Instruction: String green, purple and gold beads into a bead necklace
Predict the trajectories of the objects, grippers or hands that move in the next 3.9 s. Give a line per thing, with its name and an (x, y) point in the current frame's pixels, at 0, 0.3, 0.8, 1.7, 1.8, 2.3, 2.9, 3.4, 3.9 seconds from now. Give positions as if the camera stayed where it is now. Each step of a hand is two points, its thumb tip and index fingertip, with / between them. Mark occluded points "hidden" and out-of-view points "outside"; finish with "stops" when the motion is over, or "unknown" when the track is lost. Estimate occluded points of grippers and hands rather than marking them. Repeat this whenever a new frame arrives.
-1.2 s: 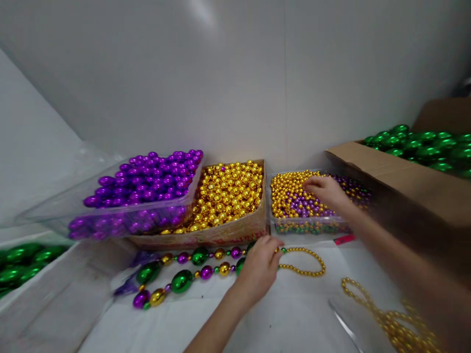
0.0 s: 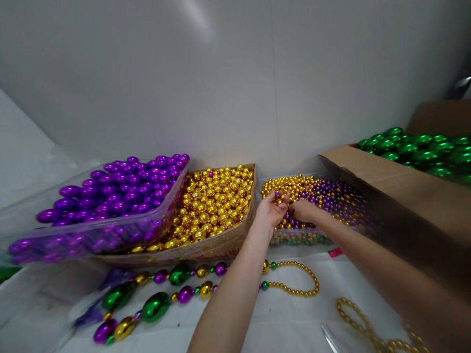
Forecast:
handful of small gold beads: (280, 199) (282, 211) (276, 211) (275, 215) (275, 211) (283, 256) (298, 346) outside outside
handful of small purple beads: hidden hidden (301, 202) (299, 215) (322, 209) (331, 232) hidden hidden outside
left hand: (277, 191)/(284, 196) (275, 204)/(285, 205) (266, 205)/(277, 204) (268, 207)/(278, 208) (269, 202)/(277, 205) (289, 230)/(295, 224) outside outside outside
right hand: (288, 215)/(289, 211) (287, 210)/(288, 208) (300, 192)/(296, 193) (296, 212)/(301, 212) (313, 203)/(316, 207) (324, 221)/(320, 218) outside outside outside

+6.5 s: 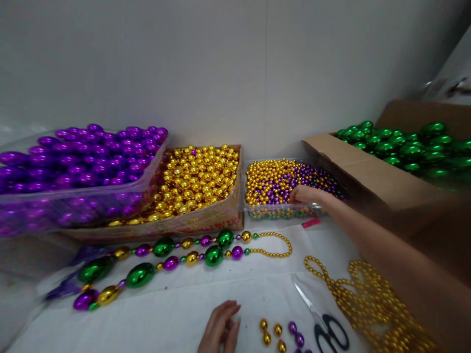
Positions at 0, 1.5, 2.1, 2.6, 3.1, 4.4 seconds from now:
handful of small green beads: hidden hidden hidden hidden (290, 186) (294, 215)
right hand: (287, 202)/(287, 201) (314, 191)/(315, 189) (312, 191)/(313, 191) (306, 192)/(306, 191) (309, 188)/(309, 187) (295, 225)/(285, 221)

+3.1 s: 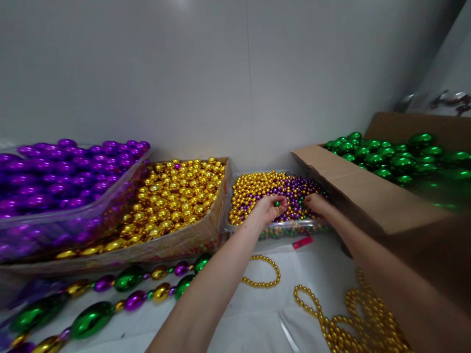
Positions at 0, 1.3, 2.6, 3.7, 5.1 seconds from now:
handful of small green beads: (277, 204) (282, 238) (268, 276) (271, 286) outside
left hand: (280, 198)/(285, 197) (269, 224)/(280, 223) (269, 263)/(274, 254) (260, 262)/(276, 263) (236, 321)/(261, 329)
right hand: (301, 203)/(302, 202) (280, 252)/(269, 248) (305, 206)/(307, 205) (286, 190)/(289, 187) (312, 324)/(310, 315)

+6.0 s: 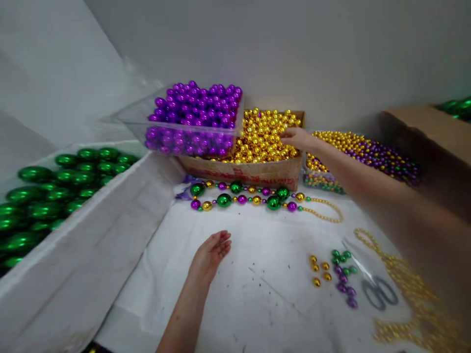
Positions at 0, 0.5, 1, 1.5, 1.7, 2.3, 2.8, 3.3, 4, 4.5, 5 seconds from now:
handful of large gold oval beads: hidden hidden hidden (271, 136) (286, 146) (335, 224) (341, 224) (307, 237) hidden hidden hidden
left hand: (219, 239)/(224, 236) (218, 240)/(221, 239) (214, 243)/(218, 242) (222, 233)/(225, 232) (254, 210)/(263, 209) (259, 159)/(260, 160) (272, 150)/(267, 157) (293, 198)/(290, 195) unknown
right hand: (282, 144)/(280, 143) (269, 155)/(270, 151) (260, 169)/(260, 168) (264, 145)/(262, 141) (283, 136)/(272, 138) (322, 205)/(315, 200) (317, 216)/(314, 210) (306, 240)/(301, 221) unknown

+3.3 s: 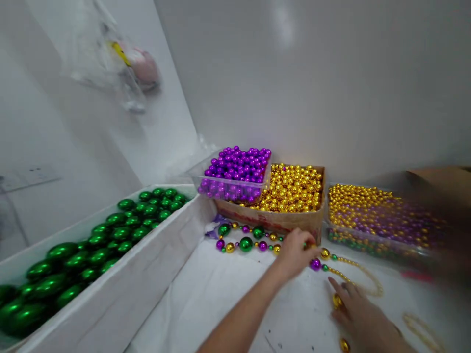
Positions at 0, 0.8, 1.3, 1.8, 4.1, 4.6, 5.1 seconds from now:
handful of large gold oval beads: (338, 302) hidden hidden hidden hidden hidden (349, 325)
clear tray of large purple beads: (235, 174) hidden hidden (234, 166) hidden (243, 179) (245, 181)
handful of large purple oval beads: hidden hidden hidden hidden (261, 180) (275, 178) (381, 303)

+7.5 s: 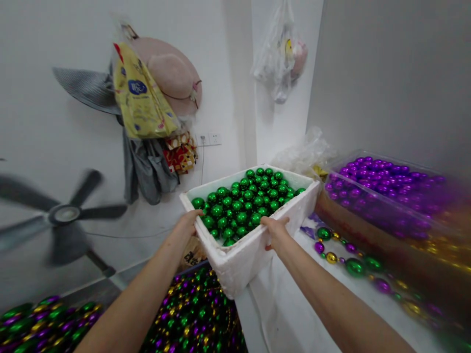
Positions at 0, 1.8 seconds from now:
left hand: (209, 212)/(205, 210) (212, 205)/(192, 191)

